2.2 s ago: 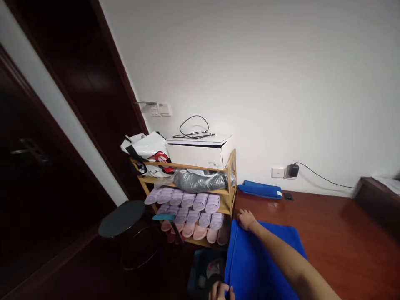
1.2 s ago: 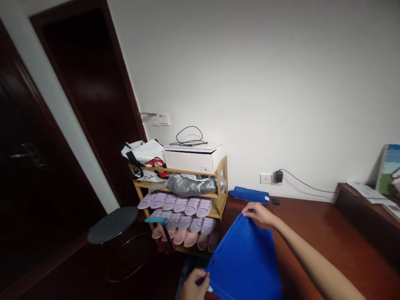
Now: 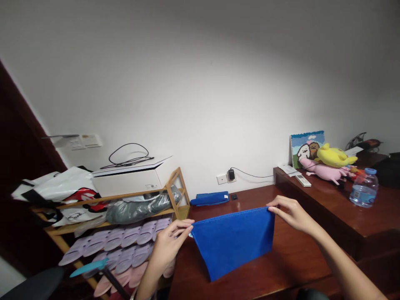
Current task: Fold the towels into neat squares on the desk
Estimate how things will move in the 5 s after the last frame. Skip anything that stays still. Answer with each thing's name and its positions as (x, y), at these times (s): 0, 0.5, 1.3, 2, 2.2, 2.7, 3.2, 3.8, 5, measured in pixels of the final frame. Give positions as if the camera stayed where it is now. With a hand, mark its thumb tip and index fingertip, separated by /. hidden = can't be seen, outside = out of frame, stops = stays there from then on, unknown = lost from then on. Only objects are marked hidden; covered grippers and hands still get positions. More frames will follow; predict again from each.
blue towel: (235, 240) (236, 248) (234, 261) (239, 263) (239, 267) (238, 262) (236, 262) (240, 265) (241, 260)
left hand: (193, 226)/(190, 228) (188, 224)/(186, 225) (196, 246)/(199, 245) (217, 258)/(219, 248) (219, 256)/(219, 243) (243, 236)/(243, 227) (217, 236)/(216, 228) (227, 236)/(226, 227) (231, 242)/(229, 230)
right hand: (270, 208)/(268, 210) (279, 206)/(274, 206) (249, 255)/(248, 247) (255, 241)/(257, 230) (254, 237)/(255, 226) (248, 234)/(251, 224) (248, 233)/(252, 224) (247, 232)/(250, 222) (248, 237)/(251, 226)

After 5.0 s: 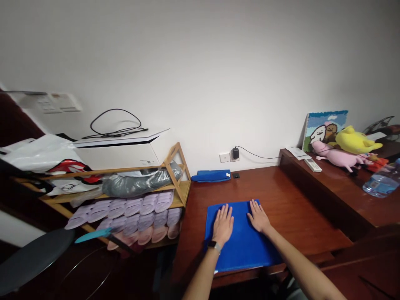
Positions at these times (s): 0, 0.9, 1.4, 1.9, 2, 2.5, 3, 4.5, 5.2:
left hand: (231, 219)/(230, 208) (240, 236)/(239, 223) (219, 243)/(215, 230) (219, 244)/(215, 230) (218, 245)/(214, 231) (245, 212)/(245, 203) (214, 213)/(210, 204) (216, 213)/(212, 205) (229, 211)/(227, 202)
right hand: (248, 215)/(251, 205) (248, 232)/(250, 220) (249, 232)/(251, 220) (250, 214)/(252, 206) (248, 210)/(251, 202) (248, 210)/(249, 202) unknown

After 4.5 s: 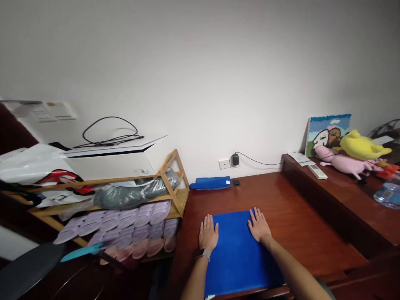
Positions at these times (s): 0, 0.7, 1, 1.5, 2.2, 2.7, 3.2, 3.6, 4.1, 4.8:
left hand: (216, 224)/(211, 215) (229, 221)/(227, 212) (213, 222)/(211, 213) (235, 237)/(234, 223) (246, 245)/(243, 231) (213, 253)/(209, 238) (250, 250)/(247, 233) (214, 253)/(210, 239) (210, 254)/(206, 239) (245, 230)/(242, 219)
right hand: (249, 220)/(251, 210) (249, 219)/(251, 209) (249, 220)/(251, 209) (250, 226)/(253, 214) (253, 241)/(255, 227) (257, 253)/(259, 235) (258, 259)/(260, 241) (258, 259)/(261, 240) (252, 234)/(255, 222) (249, 225)/(252, 215)

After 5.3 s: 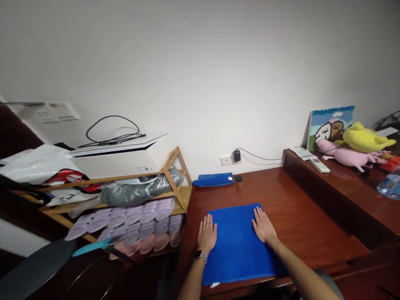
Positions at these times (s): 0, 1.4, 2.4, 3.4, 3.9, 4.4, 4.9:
left hand: (214, 224)/(211, 214) (203, 243)/(205, 236) (221, 238)/(221, 227) (224, 253)/(221, 237) (255, 247)/(251, 230) (221, 242)/(216, 228) (233, 226)/(230, 216)
right hand: (251, 219)/(254, 209) (253, 235)/(253, 222) (257, 239)/(259, 225) (253, 242)/(255, 227) stops

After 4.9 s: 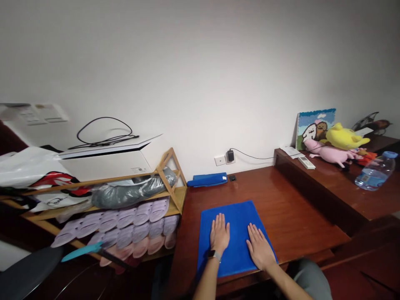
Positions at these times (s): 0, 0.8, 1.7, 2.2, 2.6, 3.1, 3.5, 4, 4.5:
blue towel: (233, 237) (234, 237) (231, 238) (232, 236) (231, 237) (240, 235) (237, 235) (249, 227) (263, 214)
left hand: (227, 223)/(224, 214) (214, 225)/(210, 216) (206, 219)/(202, 210) (243, 212)/(240, 204) (199, 223)/(197, 215) (188, 230)/(188, 222) stops
right hand: (245, 240)/(247, 226) (244, 213)/(247, 204) (244, 213)/(245, 204) (244, 213)/(245, 204) (244, 213)/(245, 204) (249, 211)/(250, 202) (240, 241)/(241, 226) (254, 233)/(254, 219) (261, 222)/(263, 211)

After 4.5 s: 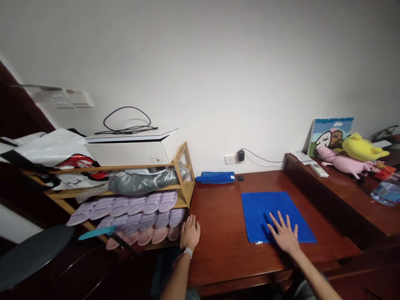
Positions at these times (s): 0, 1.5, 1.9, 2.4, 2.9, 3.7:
blue towel: (273, 216) (276, 182) stops
blue towel: (216, 177) (216, 177) (216, 177) (217, 176) (228, 174) (246, 234)
left hand: (197, 222)/(196, 214) (196, 223)/(195, 216) (196, 225)/(195, 216) (196, 226)/(195, 216) (196, 225)/(195, 216) (217, 204)/(219, 203)
right hand: (270, 223)/(272, 212) (269, 193)/(270, 187) (249, 184)/(247, 184) (228, 174)/(228, 177) (224, 152)/(225, 150) (223, 191)/(229, 184)

